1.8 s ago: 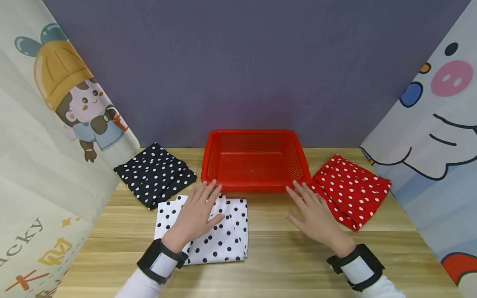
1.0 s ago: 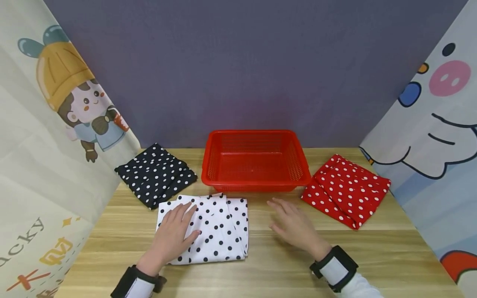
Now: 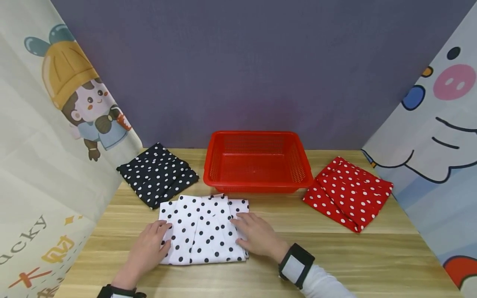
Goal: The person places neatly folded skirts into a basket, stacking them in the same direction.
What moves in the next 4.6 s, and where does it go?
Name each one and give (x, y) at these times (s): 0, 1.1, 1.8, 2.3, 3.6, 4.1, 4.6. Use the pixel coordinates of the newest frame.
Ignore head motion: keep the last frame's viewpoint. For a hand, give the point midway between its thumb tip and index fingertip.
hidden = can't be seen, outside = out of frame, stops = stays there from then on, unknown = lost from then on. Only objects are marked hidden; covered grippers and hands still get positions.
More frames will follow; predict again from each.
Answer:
white skirt with black polka dots: (203, 231) (215, 232) (234, 233) (245, 233) (260, 233) stops
left hand: (170, 235) (183, 239) (203, 239) (215, 239) (230, 236) (228, 224) (224, 224)
right hand: (234, 232) (247, 236) (266, 239) (277, 239) (291, 239) (296, 225) (300, 225)

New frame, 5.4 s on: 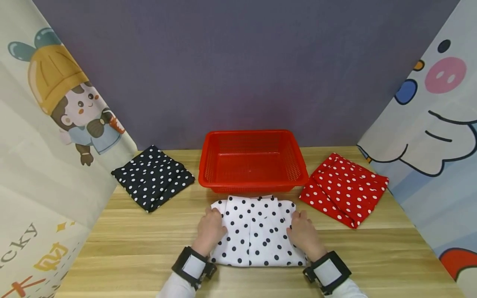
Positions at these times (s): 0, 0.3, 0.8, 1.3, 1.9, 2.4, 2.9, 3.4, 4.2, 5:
white skirt with black polka dots: (256, 232) (256, 232) (257, 234) (259, 233) (258, 217) (258, 201) (258, 185) (256, 173) (256, 152) (256, 152)
left hand: (221, 224) (221, 226) (223, 227) (223, 226) (221, 215) (221, 198) (222, 179) (222, 167) (223, 147) (228, 148)
right hand: (295, 225) (294, 226) (295, 225) (302, 226) (302, 215) (298, 197) (296, 177) (294, 163) (293, 143) (291, 145)

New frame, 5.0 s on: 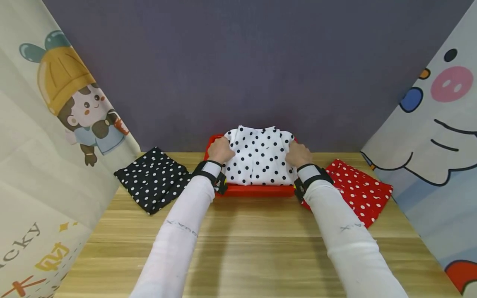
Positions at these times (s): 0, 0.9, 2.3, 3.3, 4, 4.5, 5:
white skirt with black polka dots: (259, 156) (256, 165) (254, 170) stops
left hand: (231, 151) (231, 159) (232, 162) (223, 181) (221, 203) (221, 209) (226, 214)
right hand: (294, 150) (284, 162) (277, 163) (291, 186) (301, 206) (322, 207) (344, 208)

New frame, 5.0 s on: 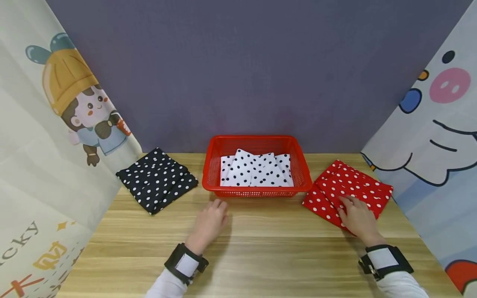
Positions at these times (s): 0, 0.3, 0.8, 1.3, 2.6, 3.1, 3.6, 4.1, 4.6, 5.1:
red skirt with white polka dots: (347, 197) (348, 197) (347, 200) (342, 213) (313, 230) (305, 232) (280, 236) (271, 236) (263, 236) (258, 237)
left hand: (227, 213) (232, 216) (242, 218) (252, 221) (292, 247) (284, 251) (264, 249) (249, 249) (239, 247) (232, 246)
right hand: (344, 208) (350, 212) (348, 220) (338, 231) (302, 247) (294, 249) (310, 233) (308, 236) (299, 238) (294, 240)

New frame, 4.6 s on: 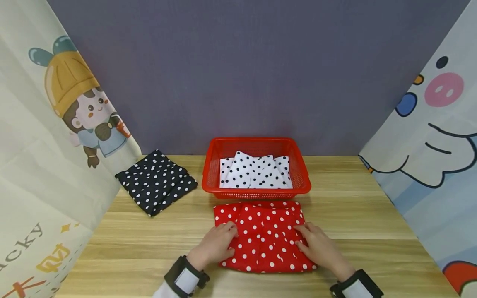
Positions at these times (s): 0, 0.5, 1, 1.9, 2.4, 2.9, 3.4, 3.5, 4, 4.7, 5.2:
red skirt with white polka dots: (263, 237) (258, 238) (257, 237) (257, 237) (257, 237) (257, 237) (258, 236) (258, 237) (261, 239) (262, 237) (261, 222)
left hand: (238, 248) (232, 247) (232, 234) (223, 223) (225, 226) (227, 224) (229, 225) (229, 226) (230, 228) (228, 230) (228, 218)
right hand: (298, 239) (293, 241) (294, 229) (292, 219) (293, 222) (294, 222) (294, 222) (294, 222) (294, 227) (300, 226) (300, 214)

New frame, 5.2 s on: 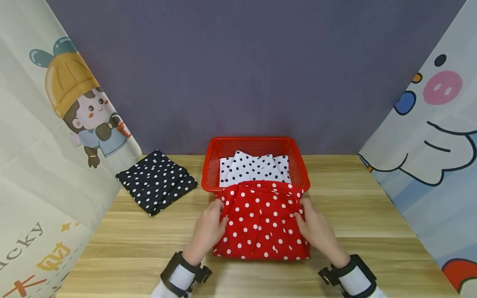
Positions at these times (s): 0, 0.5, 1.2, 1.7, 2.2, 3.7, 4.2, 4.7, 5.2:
red skirt with white polka dots: (261, 220) (263, 204) (262, 182) (262, 170) (263, 161) (258, 163) (257, 164) (256, 168) (257, 169)
left hand: (227, 216) (230, 198) (230, 174) (232, 162) (232, 153) (232, 158) (233, 160) (234, 162) (234, 169)
right hand: (299, 213) (298, 196) (296, 168) (296, 158) (295, 149) (288, 152) (286, 154) (281, 159) (281, 166)

